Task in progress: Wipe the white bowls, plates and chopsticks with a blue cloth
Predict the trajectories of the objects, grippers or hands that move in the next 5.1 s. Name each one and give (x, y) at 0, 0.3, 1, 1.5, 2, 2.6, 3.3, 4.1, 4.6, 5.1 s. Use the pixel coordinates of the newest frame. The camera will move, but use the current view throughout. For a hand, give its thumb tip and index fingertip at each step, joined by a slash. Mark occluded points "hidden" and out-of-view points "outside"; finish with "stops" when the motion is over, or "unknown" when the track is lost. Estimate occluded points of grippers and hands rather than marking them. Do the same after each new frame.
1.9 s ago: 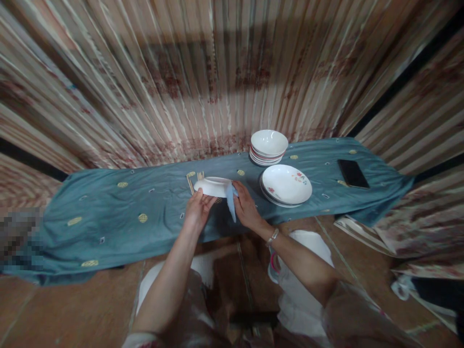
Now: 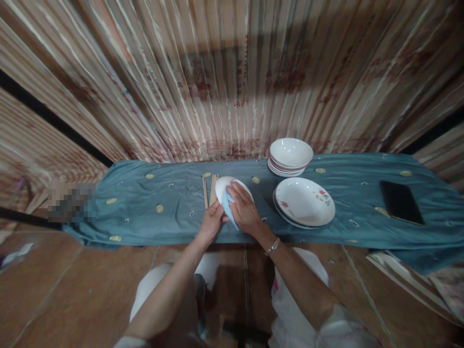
white floral plate: (232, 195) (235, 200) (234, 198) (233, 191) (233, 185) (239, 182) (237, 193) (238, 192) (233, 191) (231, 190)
blue cloth: (229, 207) (236, 192) (246, 196) (233, 205) (225, 206) (226, 197) (241, 183) (250, 180) (252, 185) (249, 188)
left hand: (229, 202)/(231, 202) (235, 206)/(236, 205) (230, 203)/(230, 204) (225, 195)/(224, 196) (219, 186)/(218, 184) (226, 187)/(226, 187) (228, 195)/(232, 193) (226, 199)/(230, 199) (222, 193)/(224, 194) (220, 193)/(222, 193)
right hand: (231, 203)/(225, 188) (235, 183)/(228, 176) (245, 195)/(244, 183) (237, 203)/(235, 187) (229, 205)/(227, 187) (230, 196)/(229, 177) (243, 177)/(240, 166) (250, 172)/(245, 170) (249, 181)/(247, 181) (244, 188)/(247, 179)

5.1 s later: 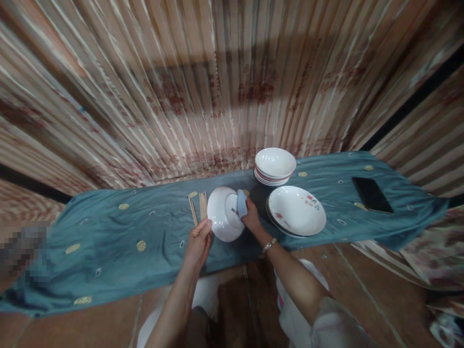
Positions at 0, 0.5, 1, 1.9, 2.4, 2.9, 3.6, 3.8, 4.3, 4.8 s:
blue cloth: (241, 204) (234, 206) (226, 220) (241, 212) (240, 225) (238, 239) (226, 236) (224, 232) (225, 210) (236, 206)
left hand: (215, 220)/(216, 218) (215, 221)/(216, 219) (217, 221)/(218, 217) (215, 221)/(216, 218) (211, 216)/(210, 216) (208, 214)/(206, 216) (210, 216)/(209, 217) (213, 218)/(211, 218) (218, 223)/(217, 220) (219, 225)/(219, 223)
right hand: (236, 205)/(237, 194) (232, 205)/(232, 190) (229, 216)/(224, 197) (238, 208)/(236, 199) unknown

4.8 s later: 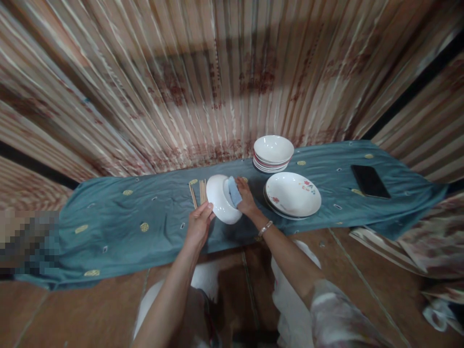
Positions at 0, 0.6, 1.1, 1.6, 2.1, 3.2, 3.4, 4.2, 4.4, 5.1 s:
white floral plate: (224, 199) (222, 199) (221, 200) (221, 200) (221, 201) (227, 193) (230, 190) (227, 201) (226, 201) (219, 203)
blue cloth: (234, 192) (237, 199) (235, 206) (224, 205) (232, 199) (214, 210) (214, 204) (231, 183) (236, 188) (237, 195)
left hand: (215, 203)/(216, 203) (211, 203)/(210, 202) (210, 203)/(208, 202) (211, 204)/(211, 204) (212, 205)/(211, 205) (218, 207)/(221, 204) (221, 211)/(224, 211) (222, 210)/(223, 215) (218, 208)/(221, 208) (206, 201)/(204, 202)
right hand: (233, 192)/(231, 179) (235, 194)/(237, 186) (238, 204)/(231, 194) (227, 206)/(220, 191) (231, 199)/(228, 187) (218, 211)/(209, 197) (215, 205)/(209, 192) (230, 171)/(227, 178) (235, 175)/(234, 185) (243, 195)/(238, 198)

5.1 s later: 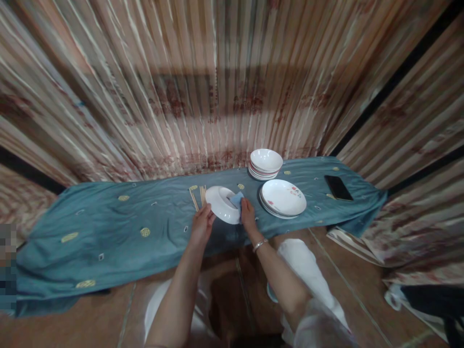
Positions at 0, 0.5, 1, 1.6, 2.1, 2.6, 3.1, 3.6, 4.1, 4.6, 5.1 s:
white floral plate: (224, 205) (221, 207) (224, 203) (225, 202) (227, 203) (227, 203) (228, 202) (231, 204) (231, 203) (230, 203) (245, 202)
blue cloth: (237, 199) (231, 213) (217, 211) (217, 212) (224, 198) (232, 198) (233, 202) (224, 197) (232, 193) (236, 202) (246, 210)
left hand: (212, 202)/(210, 204) (209, 202)/(208, 203) (214, 204)/(212, 205) (213, 201)/(211, 204) (219, 200)/(218, 200) (219, 200)/(218, 201) (220, 198)/(220, 199) (224, 203)/(226, 202) (224, 202)/(224, 204) (222, 201)/(222, 202) (249, 211)/(254, 215)
right hand: (243, 198)/(237, 201) (238, 213)/(238, 203) (218, 213)/(224, 197) (222, 212)/(221, 195) (227, 196)/(230, 184) (234, 194)/(233, 185) (233, 205)/(239, 187) (232, 193)/(229, 180) (237, 187)/(232, 180) (239, 200)/(240, 191) unknown

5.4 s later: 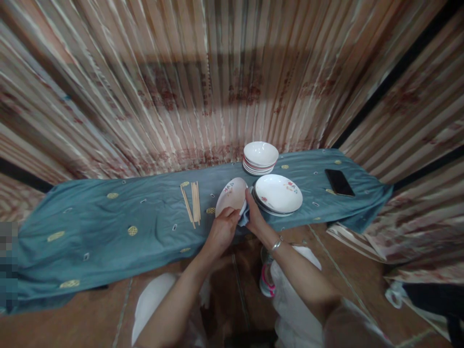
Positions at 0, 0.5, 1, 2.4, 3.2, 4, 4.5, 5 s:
white floral plate: (232, 199) (225, 204) (225, 206) (226, 208) (229, 207) (228, 207) (229, 207) (232, 207)
blue cloth: (244, 215) (242, 222) (245, 222) (240, 230) (210, 199) (228, 209) (221, 219) (208, 200)
left hand: (240, 217)/(245, 219) (228, 221)/(226, 208) (211, 216)/(214, 217) (211, 213)/(208, 207) (212, 213)/(206, 204) (214, 213)/(208, 203) (214, 212)/(207, 203) (216, 215)/(212, 204)
right hand: (247, 189)/(234, 192) (243, 199)/(238, 203) (243, 198)/(239, 209) (229, 224)/(222, 222) (216, 204)/(212, 190) (236, 215)/(234, 210) (227, 224)/(223, 225) (216, 210)/(207, 196)

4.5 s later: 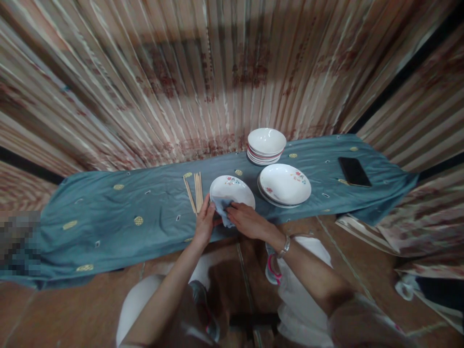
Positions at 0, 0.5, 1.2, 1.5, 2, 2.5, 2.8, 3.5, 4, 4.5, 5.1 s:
white floral plate: (232, 198) (235, 198) (230, 201) (224, 198) (216, 188) (206, 181) (205, 180) (241, 175) (280, 178) (284, 182) (285, 182)
blue cloth: (223, 210) (210, 191) (233, 181) (235, 186) (232, 191) (223, 202) (219, 207) (271, 195) (311, 195) stops
left hand: (216, 203)/(210, 194) (218, 206)/(214, 195) (216, 207)/(208, 195) (211, 205)/(202, 193) (203, 198)/(192, 188) (198, 194)/(183, 184) (197, 191)/(184, 182) (223, 186)/(215, 180) (263, 186)/(255, 179) (268, 191)/(263, 185) (267, 192)/(263, 184)
right hand: (229, 215)/(225, 216) (218, 202)/(209, 187) (233, 182)/(234, 181) (236, 183)/(240, 183) (236, 188)/(239, 192) (225, 195)/(226, 202) (219, 200)/(223, 205) (269, 181)/(269, 187) (309, 179)/(302, 185) (312, 184)/(309, 184) (311, 184)/(309, 185)

